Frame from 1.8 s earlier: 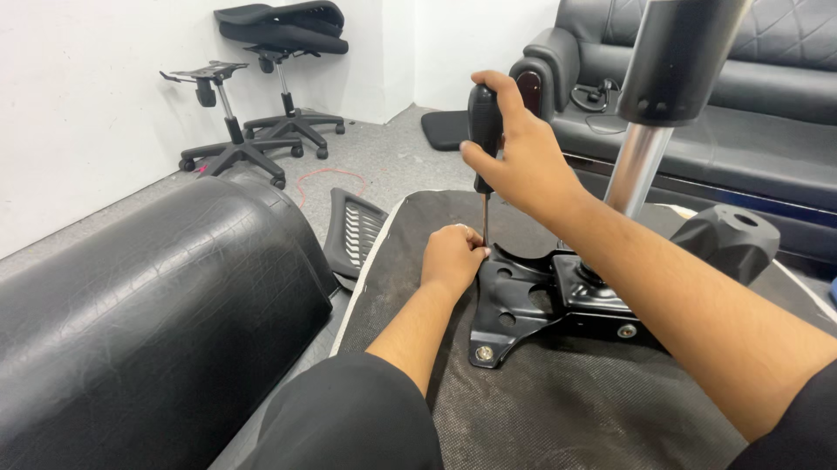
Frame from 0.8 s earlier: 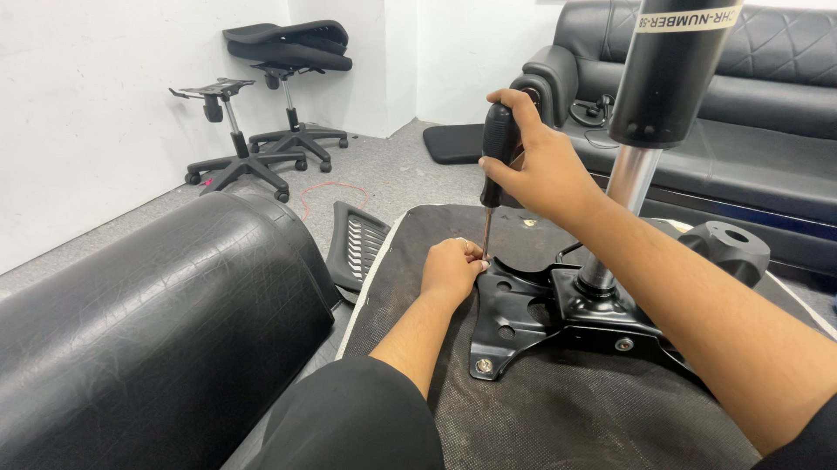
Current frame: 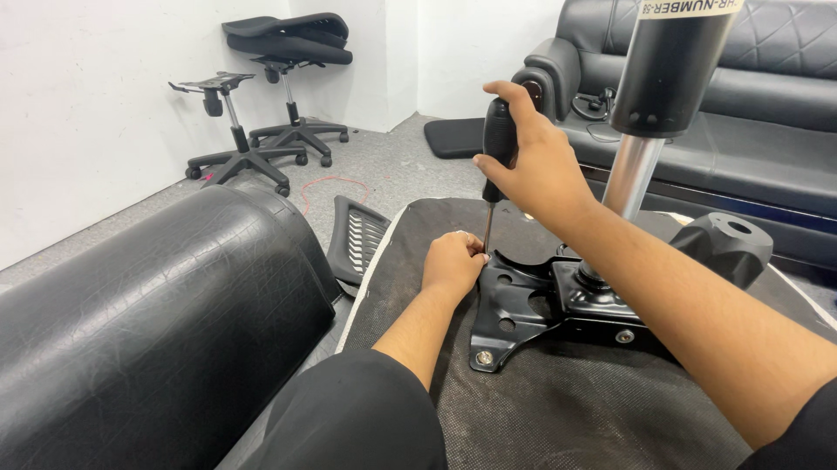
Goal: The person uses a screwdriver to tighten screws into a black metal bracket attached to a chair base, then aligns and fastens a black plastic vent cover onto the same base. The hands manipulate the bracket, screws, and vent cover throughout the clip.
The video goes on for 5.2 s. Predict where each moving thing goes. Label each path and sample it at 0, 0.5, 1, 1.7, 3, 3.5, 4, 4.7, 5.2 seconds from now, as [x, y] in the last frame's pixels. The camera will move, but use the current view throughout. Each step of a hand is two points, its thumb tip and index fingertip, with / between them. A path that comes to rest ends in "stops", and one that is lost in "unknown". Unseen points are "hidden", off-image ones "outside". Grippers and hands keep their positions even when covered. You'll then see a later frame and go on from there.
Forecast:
black-handled screwdriver: [496, 167] [495, 167] [494, 163] [495, 161] [494, 159] [496, 162] [524, 158] [548, 191] [549, 207]
left hand: [485, 257]/[482, 251] [486, 256]/[482, 250] [484, 257]/[482, 248] [482, 256]/[481, 250] [482, 255]/[480, 246] [485, 255]/[482, 251] [481, 256]/[479, 251] [469, 249]/[481, 242] [484, 251]/[479, 244]
right hand: [481, 167]/[493, 93] [478, 162]/[494, 90] [479, 165]/[494, 92] [481, 162]/[499, 90] [474, 165]/[494, 85] [480, 164]/[507, 89] [510, 150]/[557, 60] [527, 182]/[584, 65] [531, 199]/[575, 89]

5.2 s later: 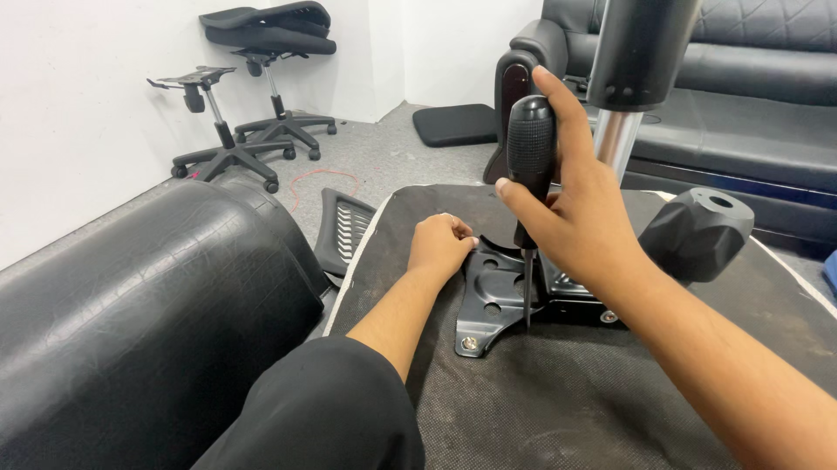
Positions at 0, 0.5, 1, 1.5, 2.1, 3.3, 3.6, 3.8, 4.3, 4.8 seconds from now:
black-handled screwdriver: [530, 193] [549, 181] [558, 168] [551, 174] [542, 175] [590, 168] [598, 162] [606, 149] [577, 178] [584, 170]
small metal screw: [473, 240] [469, 233] [465, 226] [461, 219] [311, 317] hidden hidden hidden hidden hidden
left hand: [474, 243]/[468, 236] [473, 246]/[479, 241] [477, 239]/[469, 232] [469, 223]/[466, 217] [310, 312]/[314, 303] [328, 293]/[356, 316] [353, 310]/[370, 324] [358, 308]/[380, 321] [368, 303]/[389, 322] [366, 304]/[380, 323]
right hand: [512, 186]/[549, 72] [529, 169]/[580, 69] [541, 159]/[605, 72] [529, 167]/[591, 84] [522, 173]/[581, 88] [568, 159]/[650, 87] [585, 156]/[661, 104] [595, 160]/[666, 90] [572, 186]/[608, 144] [561, 175]/[584, 210]

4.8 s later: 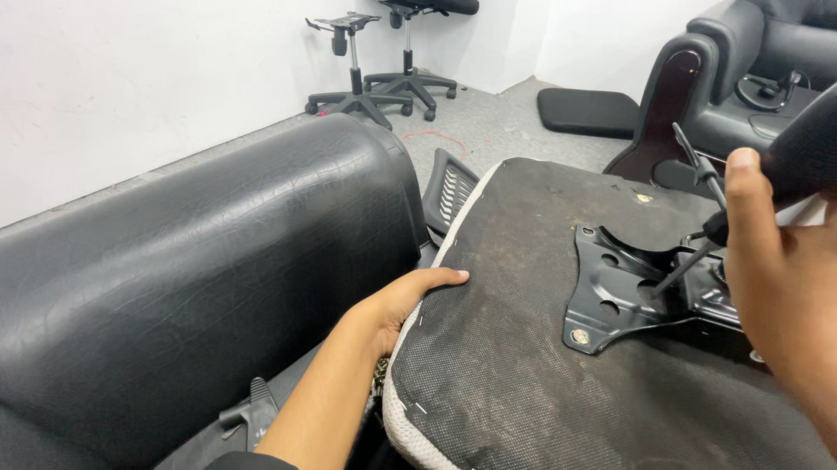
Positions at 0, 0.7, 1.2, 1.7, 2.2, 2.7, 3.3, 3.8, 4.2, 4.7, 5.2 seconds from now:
black-handled screwdriver: [772, 185] [701, 223] [687, 334] [683, 324] [689, 322] [671, 316] [683, 334] [688, 352] [684, 352] [685, 365] [690, 363]
chair seat with black metal bracket and gas cylinder: [713, 300] [714, 312] [728, 312] [714, 306] [716, 301] [706, 298] [705, 299] [729, 302] [728, 301] [723, 303] [714, 303]
left hand: [462, 275]/[465, 298] [475, 273]/[463, 294] [461, 269]/[469, 294] [455, 273]/[472, 298] [467, 269]/[476, 295] [467, 267]/[457, 283] [506, 264]/[489, 227] [511, 260]/[496, 235] [550, 248]/[551, 225] [592, 257]/[594, 237] [593, 260]/[585, 243]
right hand: [739, 186]/[752, 233] [643, 237]/[659, 164] [657, 340]/[681, 295] [646, 326]/[680, 282] [657, 320]/[691, 279] [642, 323]/[671, 279] [638, 343]/[654, 296] [647, 357]/[657, 296] [645, 358]/[656, 299] [643, 368]/[652, 306] [648, 367]/[654, 301]

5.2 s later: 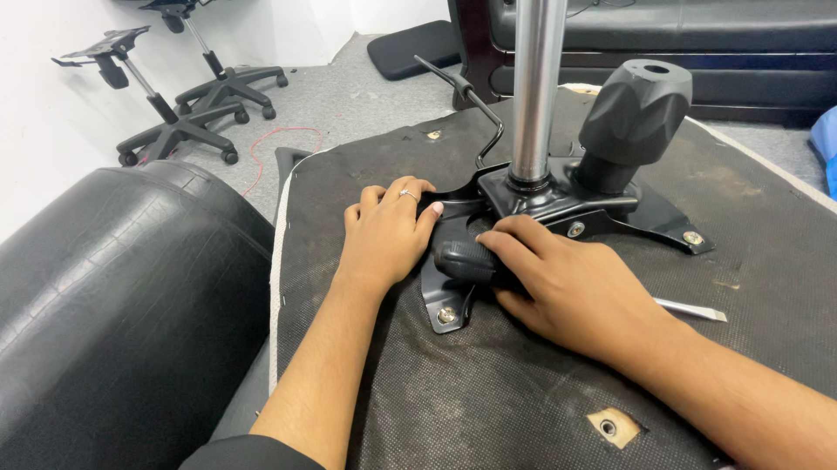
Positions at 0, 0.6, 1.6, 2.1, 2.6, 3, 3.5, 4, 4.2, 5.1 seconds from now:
black-handled screwdriver: [530, 277] [547, 119] [484, 131] [481, 137] [458, 140] [442, 148] [439, 144] [602, 160] [555, 192] [547, 214]
chair seat with black metal bracket and gas cylinder: [534, 211] [513, 209] stops
left hand: [437, 210]/[428, 196] [447, 304]/[446, 294] [426, 303]/[430, 294] [428, 302]/[432, 293] [439, 308]/[435, 289] [448, 305]/[436, 295] [445, 308]/[439, 291] [411, 299]/[412, 288] [410, 299]/[412, 289] [300, 328]/[256, 298]
right hand: [500, 297]/[483, 233] [498, 115]/[512, 77] [480, 89]/[483, 69] [465, 102]/[481, 61] [421, 143]/[457, 63] [402, 146]/[464, 97] [399, 117]/[459, 64] [558, 147]/[581, 99] [523, 213]/[525, 155] [518, 232]/[510, 176]

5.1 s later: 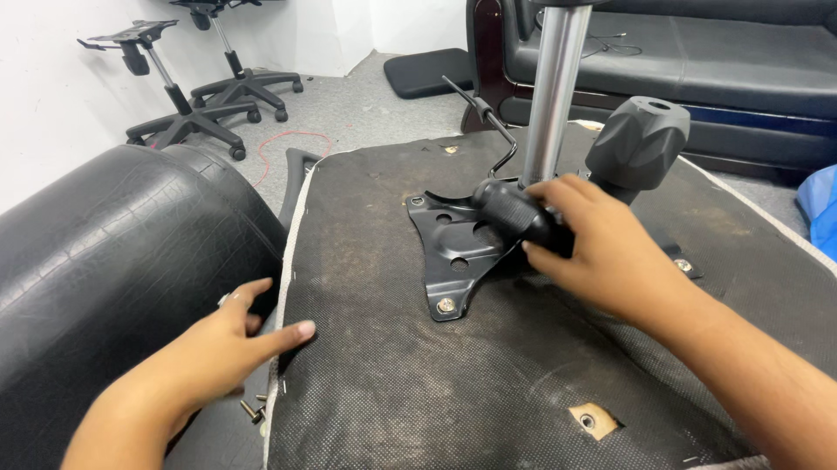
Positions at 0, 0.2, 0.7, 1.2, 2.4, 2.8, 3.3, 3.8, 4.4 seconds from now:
black-handled screwdriver: [560, 238] [586, 210] [542, 167] [536, 155] [527, 159] [525, 148] [495, 119] [494, 114] [628, 95]
chair seat with black metal bracket and gas cylinder: [539, 222] [535, 214] [538, 219] [518, 210] [530, 203] [521, 202] [500, 184] [504, 190] [497, 201]
left hand: [310, 323]/[268, 291] [328, 343]/[291, 322] [310, 273]/[306, 256] [307, 220]/[306, 210] [252, 296]/[233, 311] [275, 268]/[233, 273] [268, 205]/[264, 203] [292, 199]/[266, 226] [339, 262]/[309, 243]
right hand: [530, 252]/[528, 198] [556, 224]/[560, 163] [517, 192]/[503, 139] [504, 174]/[488, 132] [502, 181]/[490, 127] [498, 163]/[482, 124] [457, 128]/[453, 100] [456, 105]/[472, 77] [567, 122]/[565, 81]

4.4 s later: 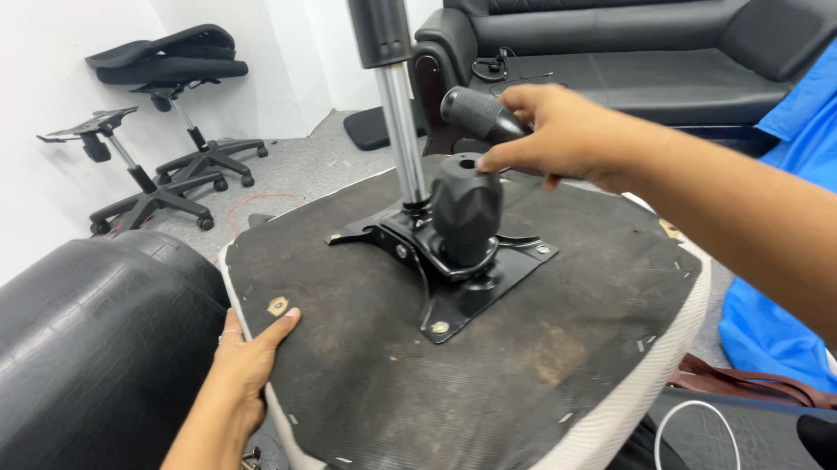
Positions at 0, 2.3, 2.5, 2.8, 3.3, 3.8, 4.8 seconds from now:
black-handled screwdriver: [530, 138] [560, 213] [574, 220] [598, 209] [540, 203] [435, 183] [471, 171]
chair seat with black metal bracket and gas cylinder: [429, 245] [463, 256] [470, 261] [486, 249] [507, 247] [550, 251] [546, 224]
right hand: [478, 168]/[477, 129] [502, 271]/[484, 201] [508, 276]/[497, 207] [524, 254]/[530, 196] [472, 247]/[488, 189] [381, 176]/[403, 175] [470, 168]/[494, 154]

